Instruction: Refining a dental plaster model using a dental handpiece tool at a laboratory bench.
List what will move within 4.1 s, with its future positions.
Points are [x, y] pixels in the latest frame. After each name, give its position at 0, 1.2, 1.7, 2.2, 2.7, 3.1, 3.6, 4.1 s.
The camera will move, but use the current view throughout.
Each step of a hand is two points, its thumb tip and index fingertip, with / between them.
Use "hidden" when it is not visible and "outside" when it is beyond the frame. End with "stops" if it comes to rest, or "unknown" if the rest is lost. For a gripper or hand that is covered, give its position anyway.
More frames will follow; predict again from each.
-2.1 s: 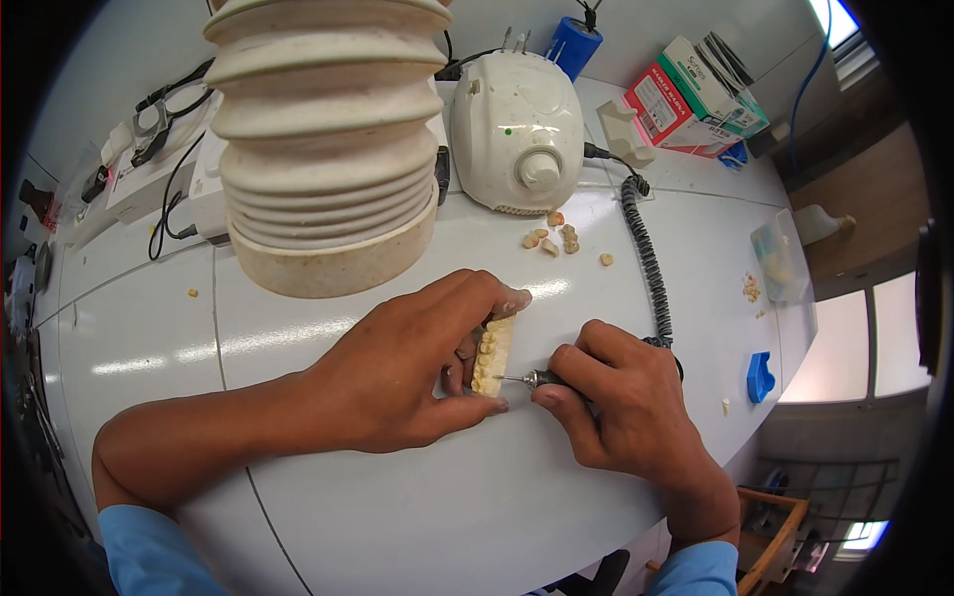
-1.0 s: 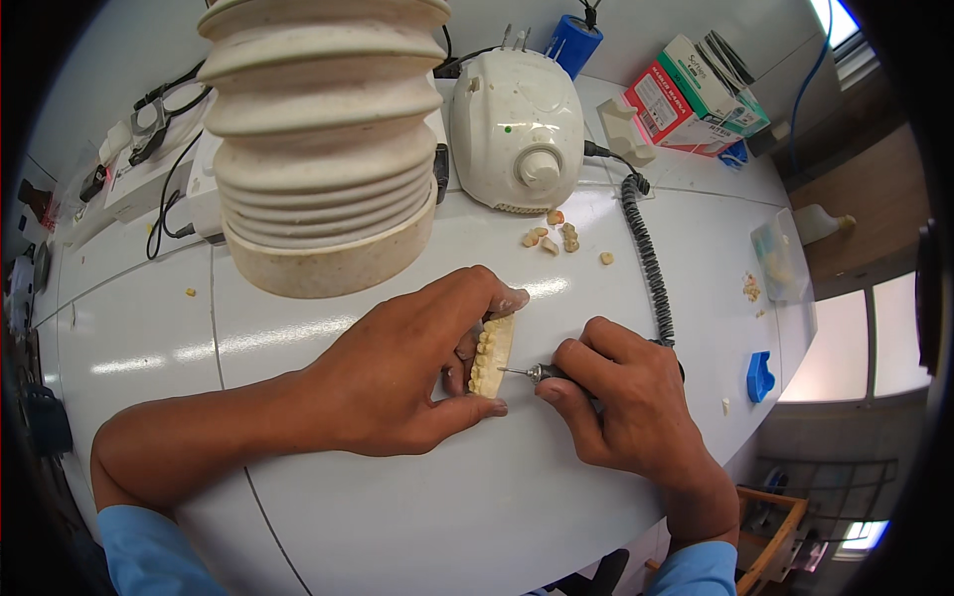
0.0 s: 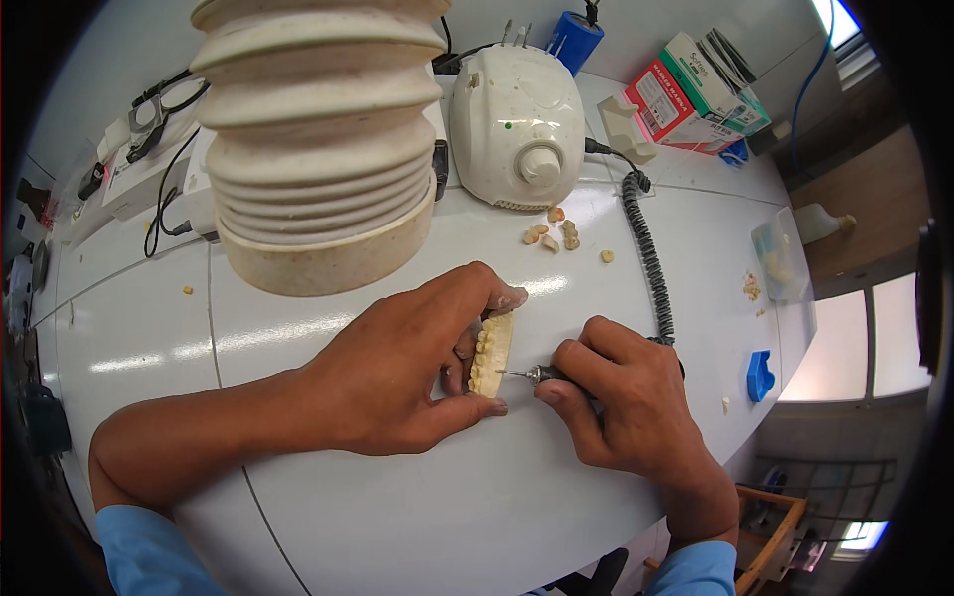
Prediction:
yellow dental plaster model: [490, 353] [492, 357] [492, 357] [482, 342] [502, 336] [491, 328] [495, 316] [495, 360]
dental handpiece with coiled cord: [562, 375] [559, 382] [558, 380] [621, 300] [601, 281] [595, 282] [601, 289] [592, 343]
left hand: [497, 418]/[510, 304] [493, 412]/[524, 302] [492, 414]/[526, 304] [481, 404]/[502, 295] [482, 399]/[522, 301] [469, 392]/[509, 293] [483, 396]/[517, 267] [483, 412]/[539, 296]
right hand: [537, 392]/[568, 380] [537, 388]/[566, 378] [534, 391]/[565, 383] [604, 295]/[611, 304] [585, 273]/[587, 292] [583, 276]/[579, 292] [588, 280]/[590, 298] [569, 351]/[595, 351]

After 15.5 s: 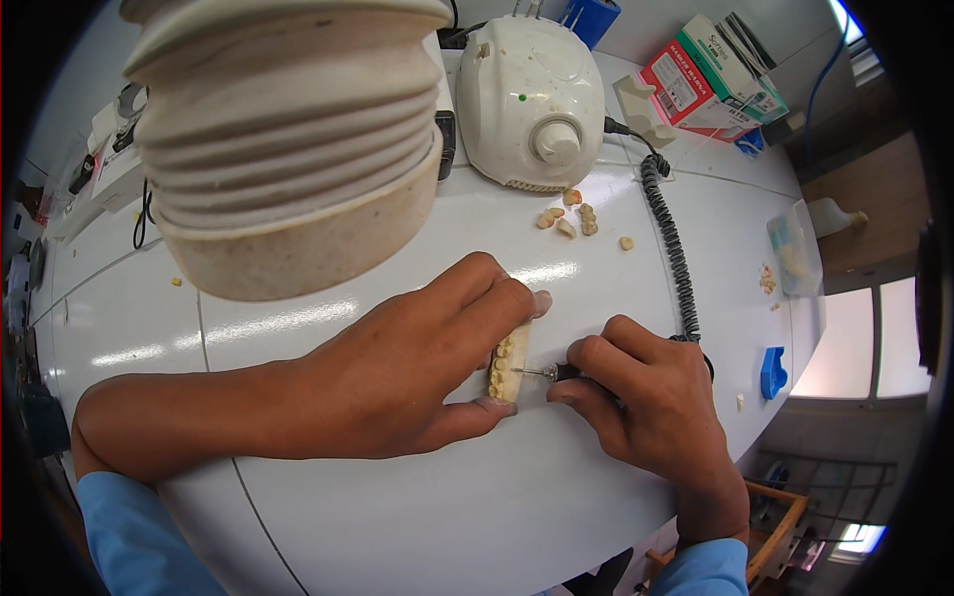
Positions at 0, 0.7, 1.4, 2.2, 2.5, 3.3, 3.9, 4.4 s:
dental handpiece with coiled cord: [580, 372] [580, 380] [584, 374] [587, 375] [596, 358] [590, 366] stops
right hand: [549, 394]/[579, 376] [551, 394]/[582, 376] [553, 394]/[584, 377] [558, 384]/[589, 370] [558, 381]/[588, 366] stops

